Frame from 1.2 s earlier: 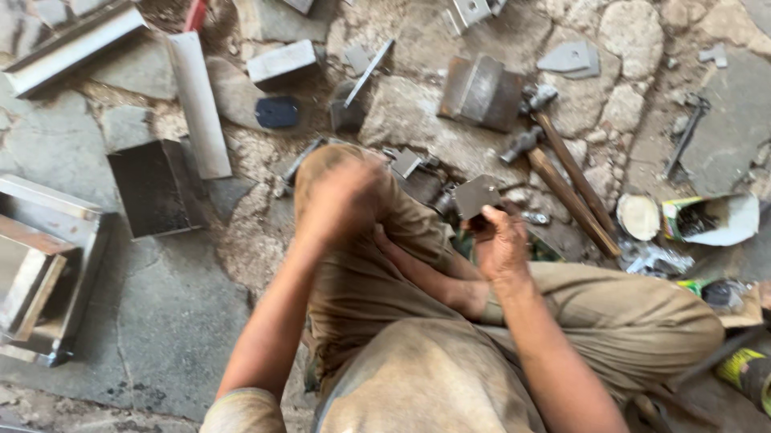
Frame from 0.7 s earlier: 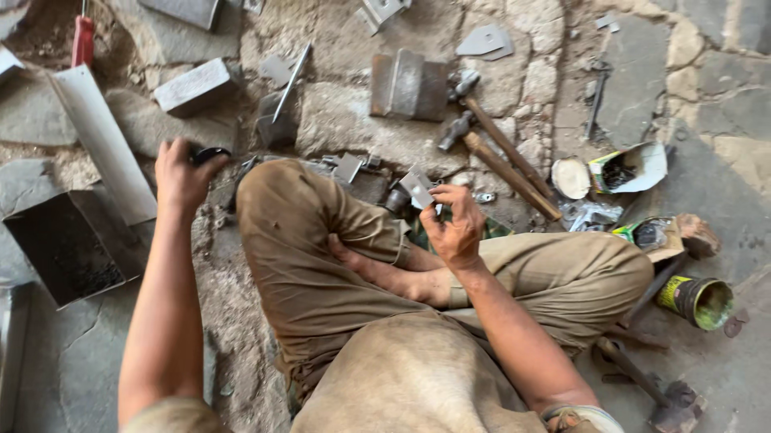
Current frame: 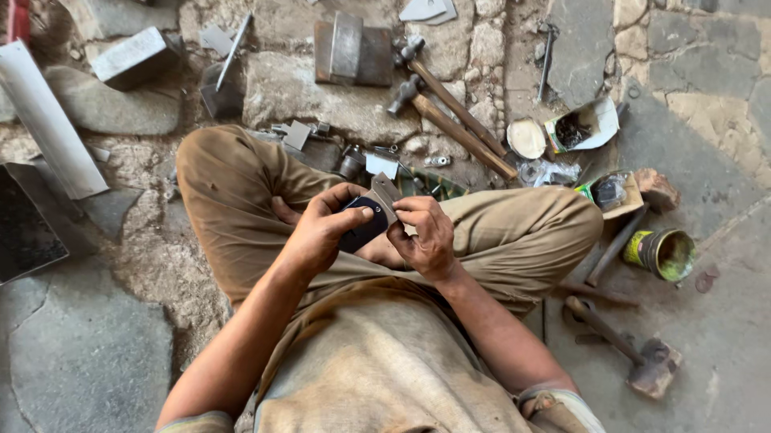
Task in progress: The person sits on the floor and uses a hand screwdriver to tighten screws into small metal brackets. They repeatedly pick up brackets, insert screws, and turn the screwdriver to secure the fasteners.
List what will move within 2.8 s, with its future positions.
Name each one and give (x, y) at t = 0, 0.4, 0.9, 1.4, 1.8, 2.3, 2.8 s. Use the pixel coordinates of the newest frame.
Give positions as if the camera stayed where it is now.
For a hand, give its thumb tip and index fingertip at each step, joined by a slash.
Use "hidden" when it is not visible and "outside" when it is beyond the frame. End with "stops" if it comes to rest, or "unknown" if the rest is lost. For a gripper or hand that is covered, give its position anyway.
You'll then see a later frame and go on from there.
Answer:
dark blue metal plate: (363, 223) (355, 223) (365, 222) (374, 223) (377, 226) (386, 244) (363, 214)
small grey metal bracket: (385, 194) (378, 196) (381, 194) (382, 195) (383, 197) (353, 227) (335, 233)
left hand: (366, 212)/(373, 201) (361, 213)/(361, 201) (368, 212)/(368, 204) (370, 212)/(370, 205) (370, 214)/(371, 209) (346, 259)/(346, 205) (348, 254)/(325, 213)
right hand: (389, 221)/(402, 215) (396, 226)/(404, 200) (398, 223)/(398, 211) (395, 227)/(396, 210) (397, 225)/(398, 208) (381, 238)/(367, 221) (378, 219)/(378, 202)

